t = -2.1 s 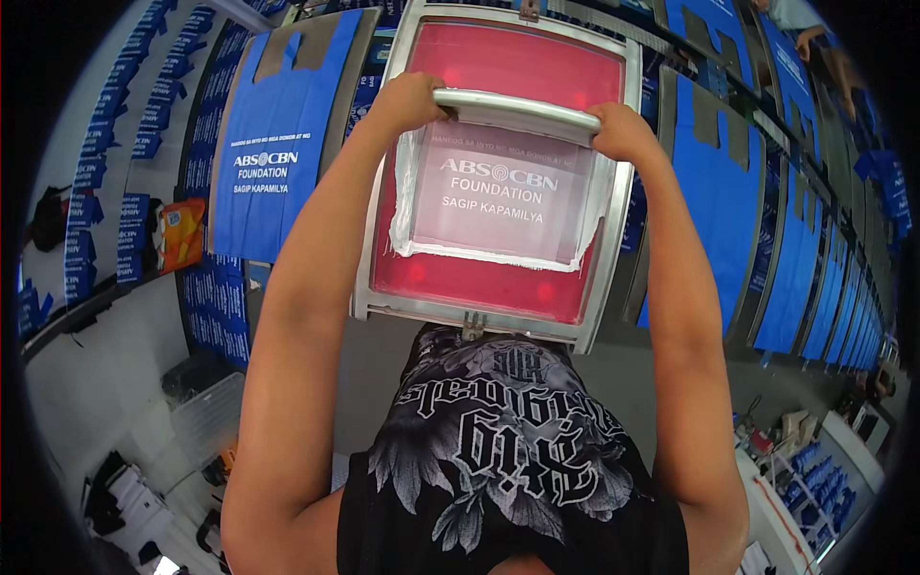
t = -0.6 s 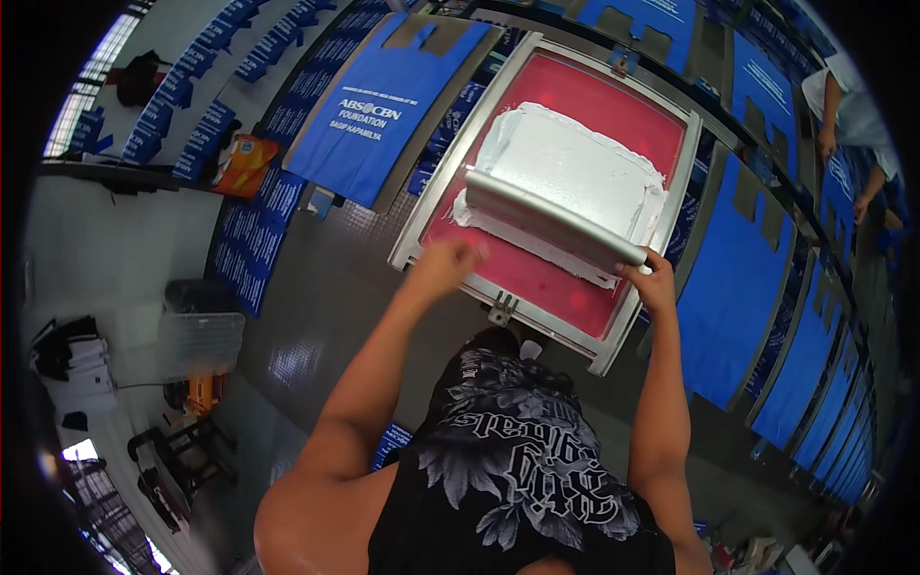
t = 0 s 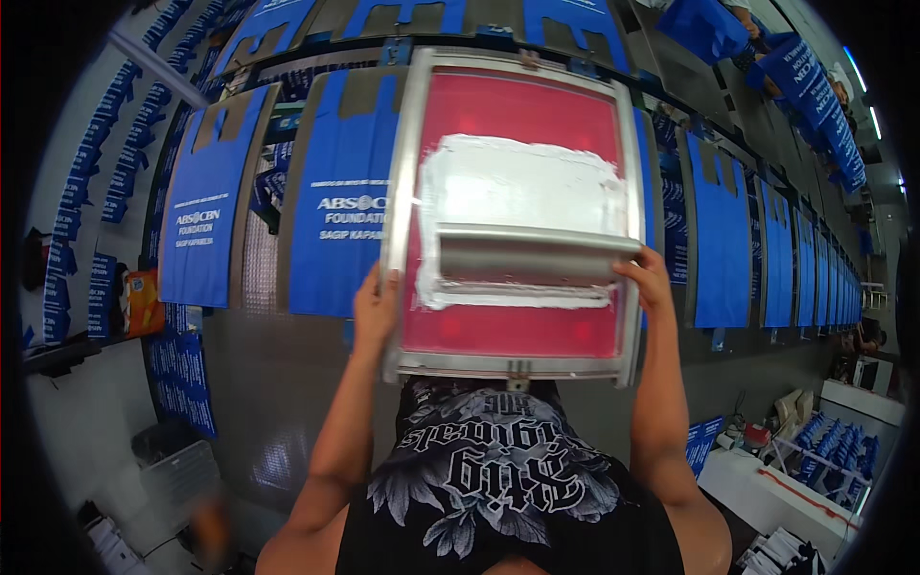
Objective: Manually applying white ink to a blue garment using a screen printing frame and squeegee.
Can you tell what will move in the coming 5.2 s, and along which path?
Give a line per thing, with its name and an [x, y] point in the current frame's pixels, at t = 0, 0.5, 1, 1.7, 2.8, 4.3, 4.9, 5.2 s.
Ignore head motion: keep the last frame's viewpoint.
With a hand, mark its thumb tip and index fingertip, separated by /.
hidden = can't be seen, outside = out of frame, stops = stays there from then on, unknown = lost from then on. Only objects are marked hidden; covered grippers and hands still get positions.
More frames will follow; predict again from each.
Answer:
aluminum screen printing frame with red mesh: [517, 216] [575, 229] [569, 265] [574, 232] [574, 232] [573, 228] stops
metal-handled squeegee: [535, 253] [596, 247] [589, 250] [612, 225] [598, 284] [587, 154] [595, 289] [588, 292]
left hand: [393, 272]/[386, 260] [479, 260]/[466, 256] [486, 257]/[464, 251] [553, 228]/[556, 209] [538, 294]/[546, 276] [599, 372]/[594, 388] [583, 361]/[573, 379] [580, 377]/[561, 370]
right hand: [616, 267]/[614, 249] [666, 256]/[663, 242] [661, 255]/[659, 245] [665, 243]/[657, 231] [655, 298]/[642, 279] [644, 173]/[626, 154] [649, 301]/[643, 286] [642, 304]/[638, 291]

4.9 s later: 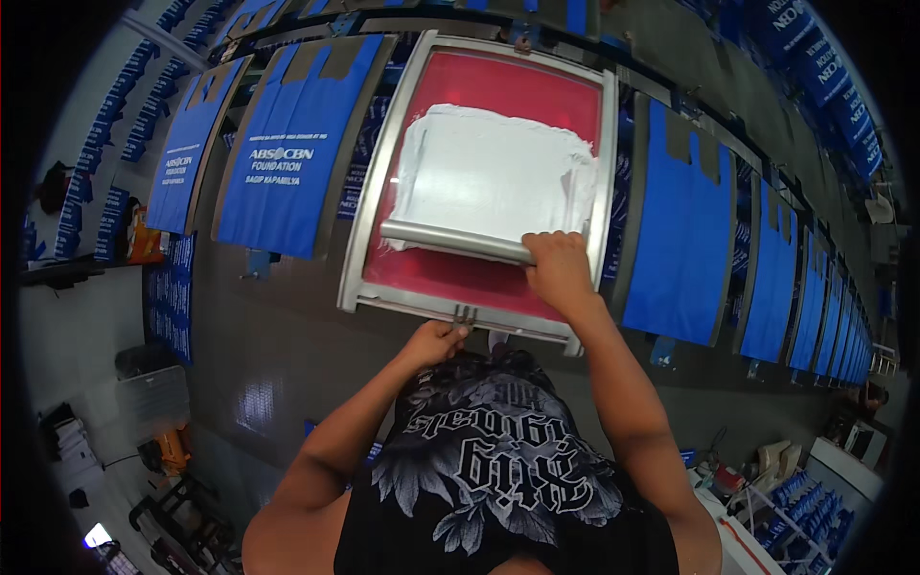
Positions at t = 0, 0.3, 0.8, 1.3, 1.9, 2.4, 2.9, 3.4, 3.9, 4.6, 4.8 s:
aluminum screen printing frame with red mesh: [492, 184] [484, 183] [487, 183] [487, 183] [487, 183] [487, 183] [487, 183] [489, 189] [490, 184] [489, 189] [575, 213]
metal-handled squeegee: [463, 243] [462, 248] [489, 165] [472, 276] [474, 253] [476, 272] [495, 112] [487, 107] [467, 273] [489, 212] [589, 248]
left hand: [466, 328]/[457, 348] [452, 343]/[435, 332] [421, 160]/[425, 143] [405, 279]/[411, 258] [404, 255]/[415, 237] [405, 265]/[415, 251] [436, 92]/[417, 66] [469, 339]/[466, 357] [472, 330]/[467, 351] [345, 221]/[344, 221] [442, 247]/[439, 241]
right hand: [537, 266]/[528, 248] [534, 271]/[529, 254] [569, 188]/[562, 175] [548, 302]/[537, 277] [554, 276]/[541, 252] [558, 295]/[543, 271] [576, 137]/[566, 125] [549, 121]/[534, 101] [522, 297]/[514, 274] [561, 228]/[563, 224] [663, 269]/[661, 259]

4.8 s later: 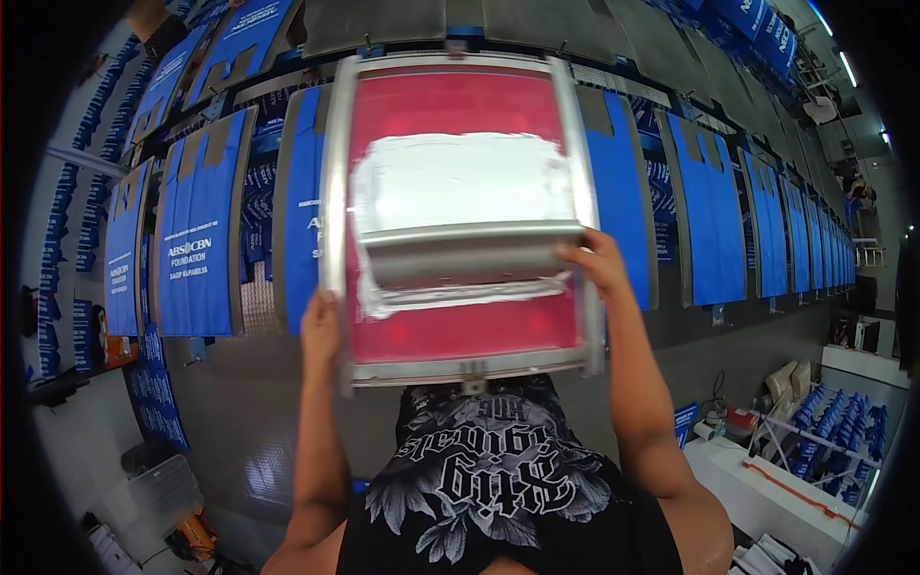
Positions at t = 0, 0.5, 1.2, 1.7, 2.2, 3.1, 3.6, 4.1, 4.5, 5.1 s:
aluminum screen printing frame with red mesh: [460, 218] [574, 218] [569, 226] [572, 213] [572, 213] [572, 213] [572, 213] [572, 213] [556, 219] [556, 213]
metal-handled squeegee: [471, 253] [596, 243] [589, 238] [603, 289] [582, 217] [585, 246] [598, 274] [575, 139] [565, 140] [595, 286]
left hand: [329, 294]/[331, 287] [486, 275]/[472, 266] [478, 266]/[461, 261] [564, 299]/[562, 271] [529, 234]/[536, 212] [529, 261]/[530, 249] [543, 287]/[550, 274] [575, 218]/[550, 207] [600, 355]/[595, 374] [591, 345]/[578, 369]
right hand: [560, 252]/[559, 240] [660, 244]/[656, 234] [651, 242]/[646, 229] [655, 293]/[647, 278] [633, 230]/[623, 213] [643, 255]/[628, 239] [651, 282]/[638, 266] [643, 155]/[628, 142] [624, 154]/[605, 137] [645, 290]/[637, 268]

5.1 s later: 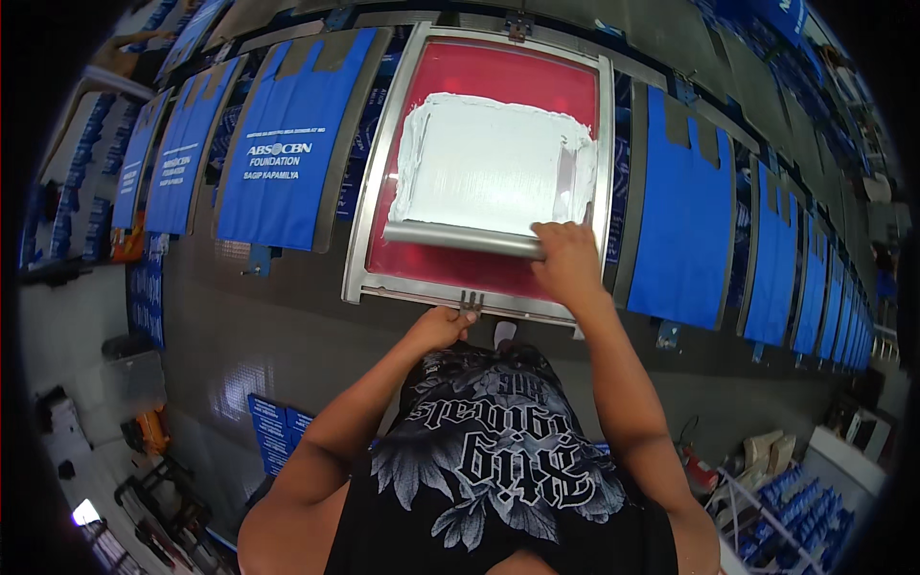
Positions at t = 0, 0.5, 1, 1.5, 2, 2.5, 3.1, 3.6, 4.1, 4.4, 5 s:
aluminum screen printing frame with red mesh: [492, 172] [476, 174] [658, 226] [673, 228] [674, 237] [677, 232] [689, 227] stops
metal-handled squeegee: [474, 240] [475, 194] [678, 261] [683, 251] [682, 249] [675, 271] [693, 203] [682, 261] [685, 272] [689, 245] [686, 293]
left hand: [476, 313]/[461, 337] [337, 210]/[331, 209] [570, 257]/[553, 242] [593, 252]/[576, 242] [600, 247]/[582, 237] [631, 263]/[608, 241] [656, 198]/[666, 181] [637, 262]/[647, 244] [641, 270]/[648, 255] [647, 238]/[648, 221] [637, 291]/[645, 275]
right hand: [544, 262]/[534, 232] [548, 205]/[550, 201] [730, 286]/[728, 271] [732, 272]/[731, 261] [731, 271]/[728, 260] [730, 291]/[729, 276] [726, 227]/[723, 215] [719, 284]/[713, 266] [722, 296]/[715, 274] [731, 271]/[722, 252] [728, 313]/[720, 294]

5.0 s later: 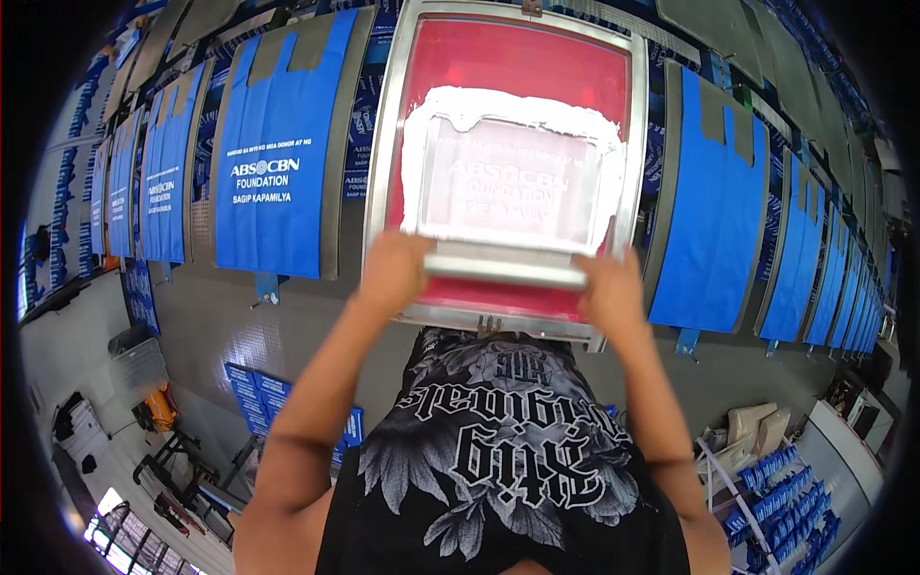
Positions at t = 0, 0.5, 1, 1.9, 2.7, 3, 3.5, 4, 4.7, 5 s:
aluminum screen printing frame with red mesh: [512, 170] [512, 170] [507, 171] [508, 175] [449, 170] [282, 177] [269, 175] [272, 189] [258, 171] [258, 171]
metal-handled squeegee: [503, 264] [516, 93] [502, 71] [515, 250] [518, 223] [301, 214] [279, 199] [285, 194] [256, 165] [262, 216]
left hand: [417, 268]/[429, 246] [439, 106]/[427, 81] [497, 347]/[488, 362] [501, 333]/[492, 351] [322, 257]/[314, 233] [206, 250]/[209, 236] [200, 237]/[205, 227] [204, 229]/[212, 220] [218, 181]/[220, 162] [223, 235]/[221, 214]
right hand: [596, 290]/[580, 262] [609, 119]/[596, 101] [582, 93]/[564, 67] [603, 277]/[603, 252] [595, 258]/[607, 234] [345, 230]/[360, 209] [316, 206]/[338, 190] [325, 201]/[339, 183] [317, 162]/[313, 145] [325, 226]/[314, 204]

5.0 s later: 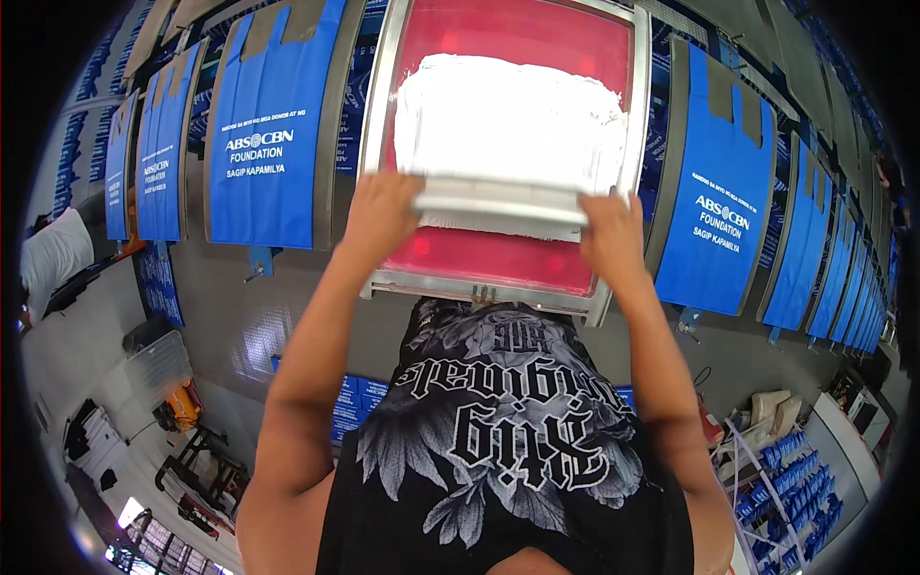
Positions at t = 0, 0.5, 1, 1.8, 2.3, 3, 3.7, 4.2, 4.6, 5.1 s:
aluminum screen printing frame with red mesh: [509, 147] [509, 147] [509, 147] [509, 147] [505, 139] [507, 139] [511, 141] [738, 242] [779, 267] [781, 249]
metal-handled squeegee: [503, 201] [520, 93] [527, 80] [517, 42] [502, 39] [477, 248] [505, 178] [738, 286] [781, 300] [786, 273]
left hand: [410, 215]/[419, 187] [450, 105]/[432, 87] [456, 80]/[447, 58] [438, 54]/[419, 21] [492, 315]/[482, 330] [492, 305]/[485, 324] [331, 196]/[332, 188] [647, 228]/[636, 205] [742, 282]/[731, 260] [753, 277]/[741, 259]
right hand: [595, 230]/[584, 204] [612, 129]/[599, 109] [618, 113]/[603, 95] [619, 81]/[609, 62] [586, 66]/[568, 40] [555, 272]/[541, 244] [585, 195]/[592, 180] [764, 328]/[769, 313] [801, 332]/[802, 321] [812, 293]/[811, 282]

